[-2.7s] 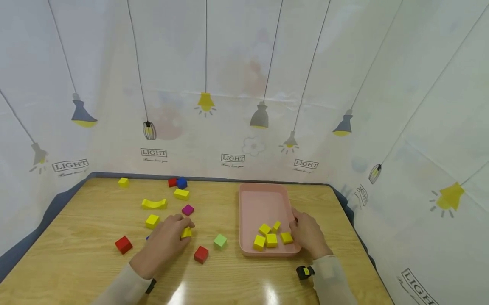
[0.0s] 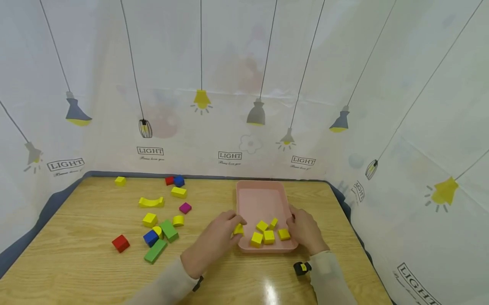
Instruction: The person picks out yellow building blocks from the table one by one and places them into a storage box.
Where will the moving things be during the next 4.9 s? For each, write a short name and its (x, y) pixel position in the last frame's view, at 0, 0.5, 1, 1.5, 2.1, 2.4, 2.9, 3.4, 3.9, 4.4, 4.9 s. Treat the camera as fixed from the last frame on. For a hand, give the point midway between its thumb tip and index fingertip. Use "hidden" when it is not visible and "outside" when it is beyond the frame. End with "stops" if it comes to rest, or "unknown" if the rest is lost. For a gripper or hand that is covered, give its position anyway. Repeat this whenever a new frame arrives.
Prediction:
yellow cube block: (238, 230) (244, 234) (248, 237) stops
yellow half-round block: (158, 230) (158, 230) (158, 230) (158, 230) (158, 230) (158, 230) (157, 229) (155, 225) (158, 216) (185, 215) (222, 214)
left hand: (245, 227) (249, 234) (245, 233) (226, 226) (183, 222) (169, 224) (165, 227) (164, 222) (167, 214) (192, 214) (226, 214)

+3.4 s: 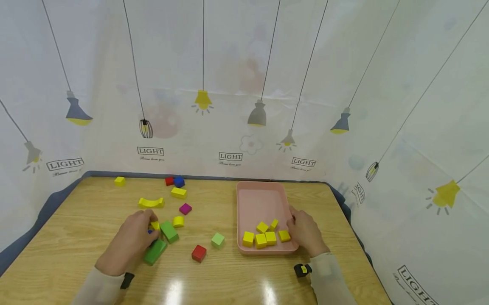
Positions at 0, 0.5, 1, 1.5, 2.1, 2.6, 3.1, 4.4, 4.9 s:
yellow half-round block: (155, 226) (158, 217) (185, 215) (222, 215) (244, 220) stops
left hand: (164, 223) (167, 215) (192, 215) (226, 215) (247, 219) (247, 221) (241, 217) (190, 219) (190, 220)

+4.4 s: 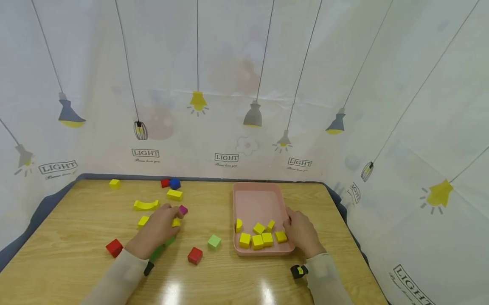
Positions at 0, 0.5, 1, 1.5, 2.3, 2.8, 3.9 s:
small rounded yellow block: (176, 223) (177, 222) (183, 221) (197, 219) (239, 219) (250, 225) (246, 230)
left hand: (186, 221) (186, 222) (191, 220) (205, 219) (244, 220) (254, 225) (215, 206)

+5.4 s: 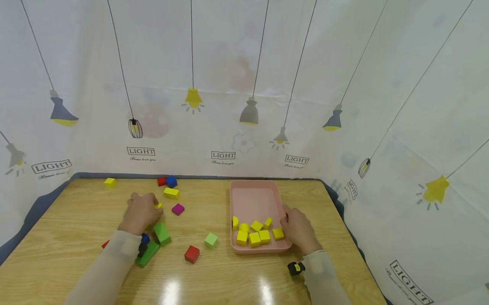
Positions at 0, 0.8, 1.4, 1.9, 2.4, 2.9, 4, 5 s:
yellow arch block: (153, 205) (170, 199) (202, 195) (231, 200) (241, 207) stops
left hand: (162, 205) (176, 195) (207, 191) (236, 195) (245, 203) (238, 197) (185, 192) (184, 195)

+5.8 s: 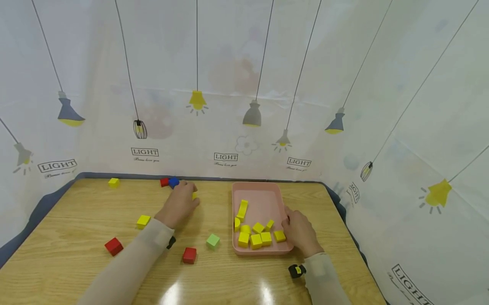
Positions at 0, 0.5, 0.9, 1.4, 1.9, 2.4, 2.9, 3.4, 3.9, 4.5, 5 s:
yellow rectangular block: (193, 196) (216, 199) (234, 207) (249, 215) stops
left hand: (201, 194) (220, 197) (239, 206) (253, 213) (256, 212) (252, 211) (231, 205) (206, 203) (176, 207) (158, 215) (157, 217)

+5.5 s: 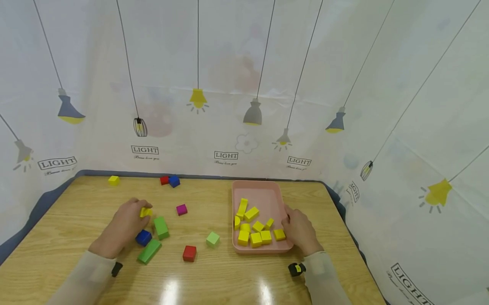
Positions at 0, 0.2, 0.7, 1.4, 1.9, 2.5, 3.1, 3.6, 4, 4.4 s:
yellow cube block: (146, 213) (149, 210) (168, 208) (210, 203) (244, 207) (266, 213) (266, 218) stops
left hand: (156, 211) (160, 208) (179, 206) (216, 202) (248, 206) (268, 209) (269, 211) (251, 205) (215, 193) (178, 188)

